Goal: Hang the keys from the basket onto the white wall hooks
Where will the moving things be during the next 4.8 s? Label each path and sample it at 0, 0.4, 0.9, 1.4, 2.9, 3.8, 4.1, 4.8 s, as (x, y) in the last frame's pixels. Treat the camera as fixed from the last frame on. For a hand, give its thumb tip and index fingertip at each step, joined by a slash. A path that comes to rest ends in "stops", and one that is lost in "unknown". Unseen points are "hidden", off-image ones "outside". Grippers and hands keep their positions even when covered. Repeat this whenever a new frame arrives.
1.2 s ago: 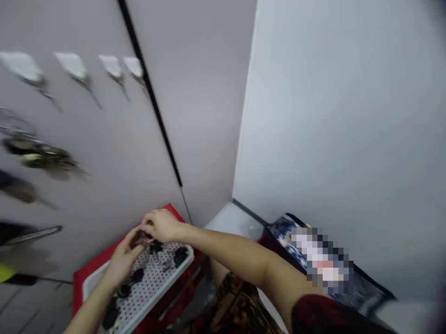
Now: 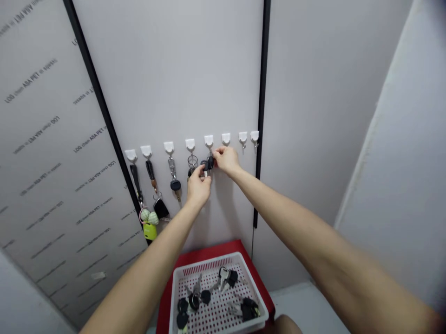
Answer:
bunch of silver and black keys: (227, 277) (227, 277) (221, 291) (223, 270) (229, 159) stops
bunch of black-headed keys: (246, 309) (246, 309) (246, 309) (246, 309) (246, 309) (226, 283) (221, 265) (242, 190)
left hand: (209, 176)/(205, 164) (201, 267)/(205, 257) (206, 293)/(208, 282) (209, 265)/(213, 268) (215, 253)/(218, 241) (219, 277)/(220, 277) (216, 256)/(213, 258) (236, 196)/(238, 187)
right hand: (214, 150)/(212, 154) (217, 250)/(213, 253) (225, 280)/(217, 277) (226, 261)/(218, 262) (231, 232)/(225, 233) (237, 273)/(224, 273) (231, 271)/(223, 262) (244, 180)/(245, 183)

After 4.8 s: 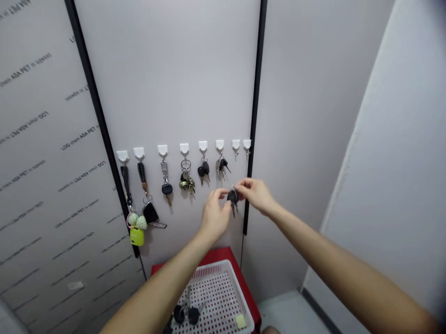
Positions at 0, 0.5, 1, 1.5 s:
bunch of black-headed keys: (233, 198) (236, 163) (235, 168) (235, 168)
small black-headed key set: (193, 315) (193, 315) (188, 315) (195, 293)
left hand: (227, 203)/(229, 195) (240, 184)/(242, 175) (176, 313)/(182, 302) (191, 287)/(195, 282)
right hand: (235, 187)/(236, 191) (240, 155)/(237, 157) (197, 298)/(193, 293) (197, 282)/(197, 289)

